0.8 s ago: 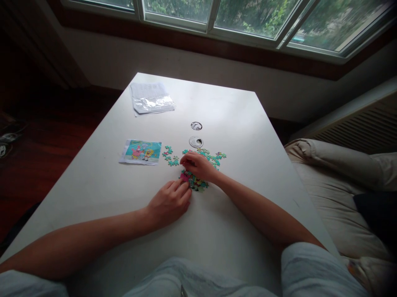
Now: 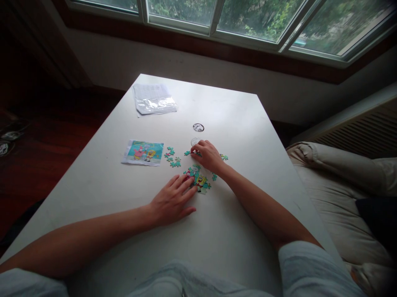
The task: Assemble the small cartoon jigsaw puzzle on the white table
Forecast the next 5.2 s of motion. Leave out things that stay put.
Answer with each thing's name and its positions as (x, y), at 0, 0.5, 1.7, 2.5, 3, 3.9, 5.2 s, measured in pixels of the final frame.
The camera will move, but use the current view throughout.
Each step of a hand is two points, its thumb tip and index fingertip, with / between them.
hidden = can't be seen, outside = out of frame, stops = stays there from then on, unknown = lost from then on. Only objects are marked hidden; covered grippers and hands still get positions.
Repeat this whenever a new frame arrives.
teal jigsaw piece: (194, 153) (195, 156) (188, 159) (184, 166) (183, 168) (183, 167) hidden
left hand: (196, 209)/(197, 189) (192, 204)/(195, 188) (191, 201)/(195, 187) (190, 201)/(194, 187) (189, 200)/(194, 187) (190, 198)/(194, 185) (189, 206)/(195, 195)
right hand: (192, 154)/(192, 153) (194, 156)/(193, 154) (188, 160)/(186, 157) (186, 167)/(183, 167) (183, 167)/(181, 169) (182, 166)/(184, 164) (168, 155)/(166, 153)

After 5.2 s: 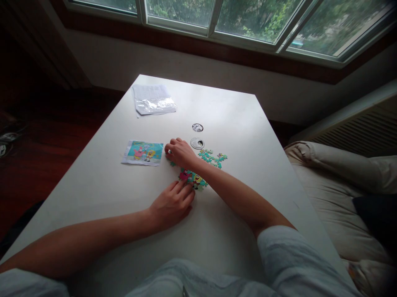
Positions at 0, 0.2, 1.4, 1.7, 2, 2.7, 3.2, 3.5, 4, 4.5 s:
teal and pink jigsaw piece: (168, 157) (169, 157) (178, 170) (177, 168) (175, 168) (176, 170) (179, 171) (179, 172) hidden hidden
right hand: (168, 155)/(166, 153) (168, 156)/(169, 153) (180, 170)/(178, 171) (179, 167)/(176, 168) (178, 168)/(174, 170) (177, 170)/(175, 173) (178, 167)/(179, 167) (177, 172)/(179, 168) (180, 169)/(180, 168) (198, 151)/(195, 152)

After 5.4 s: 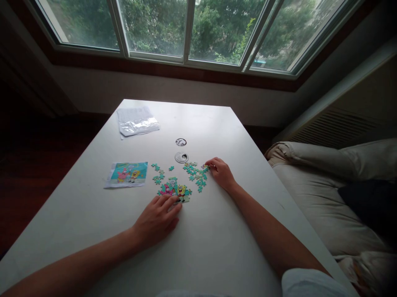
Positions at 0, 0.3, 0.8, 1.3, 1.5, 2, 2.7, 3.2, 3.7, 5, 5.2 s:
pale green jigsaw piece: (205, 167) (204, 165) (202, 164) (192, 170) (187, 175) (186, 179) (181, 184) (179, 183) (181, 188) (180, 194) (180, 194)
left hand: (175, 216)/(181, 206) (173, 216)/(180, 209) (174, 217)/(182, 207) (177, 229)/(186, 214) (177, 225)/(185, 213) (174, 218)/(183, 207) (173, 210)/(178, 206) (170, 203)/(169, 205) (172, 211)/(180, 200) stops
right hand: (211, 166)/(204, 165) (205, 165)/(202, 164) (200, 167)/(201, 164) (192, 173)/(190, 169) (187, 179)/(186, 174) (187, 181)/(187, 178) (185, 185)/(181, 185) (183, 184)/(179, 185) (183, 187)/(181, 188) (186, 181)/(184, 183) (198, 169)/(195, 170)

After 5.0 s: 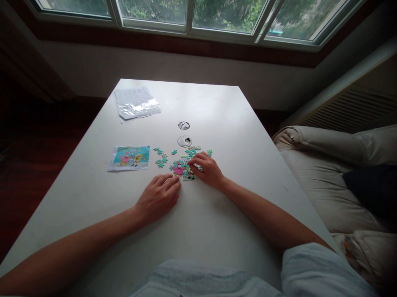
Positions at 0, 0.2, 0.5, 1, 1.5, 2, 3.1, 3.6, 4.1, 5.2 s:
pale green jigsaw piece: (192, 148) (192, 148) (192, 148) (191, 148) (189, 148) (183, 167) (179, 175) stops
left hand: (175, 194)/(182, 186) (175, 195)/(182, 186) (177, 194)/(182, 184) (175, 189)/(178, 184) (168, 181)/(173, 179) (172, 187)/(179, 177) stops
right hand: (191, 166)/(188, 167) (203, 153)/(199, 154) (203, 150)/(200, 149) (191, 148)/(191, 146) (191, 150)/(192, 148) (185, 169)/(183, 167) (181, 173)/(180, 175) (184, 174)/(182, 173) stops

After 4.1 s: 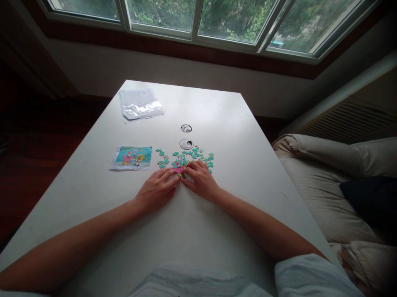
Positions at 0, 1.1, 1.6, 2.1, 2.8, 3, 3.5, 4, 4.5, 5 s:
left hand: (172, 187)/(181, 180) (172, 186)/(181, 180) (172, 186)/(181, 180) (172, 186)/(181, 180) (174, 187)/(183, 178) (177, 189)/(183, 178) (179, 191)/(183, 177) (176, 188)/(181, 180) (178, 193)/(185, 183) (177, 192)/(185, 183)
right hand: (182, 180)/(183, 175) (184, 179)/(183, 175) (184, 179)/(182, 175) (185, 178)/(183, 177) (187, 180)/(184, 180) (188, 181)/(183, 181) (189, 181)/(184, 181) (203, 159)/(201, 160) (217, 155)/(213, 153) (212, 155)/(209, 153)

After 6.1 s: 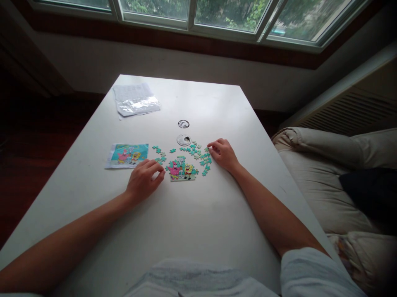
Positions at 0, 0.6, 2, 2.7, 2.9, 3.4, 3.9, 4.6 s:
partly assembled cartoon puzzle: (182, 169) (182, 169) (182, 169) (178, 170) (177, 170) (174, 168) (173, 169) (169, 169)
teal jigsaw piece: (195, 144) (195, 144) (195, 144) (195, 144) (195, 144) (196, 143) (194, 143) (184, 172)
left hand: (163, 171)/(161, 175) (165, 173)/(164, 178) (167, 176)/(167, 178) (174, 190)/(181, 183) (173, 189)/(181, 184) (172, 185)/(179, 181) (174, 191)/(182, 183) (174, 187)/(182, 182)
right hand: (210, 149)/(208, 147) (211, 149)/(207, 148) (211, 149)/(208, 148) (206, 147)/(204, 147) (199, 145)/(199, 143) (196, 143)/(195, 142) (196, 144)/(194, 145) (188, 176)/(184, 176)

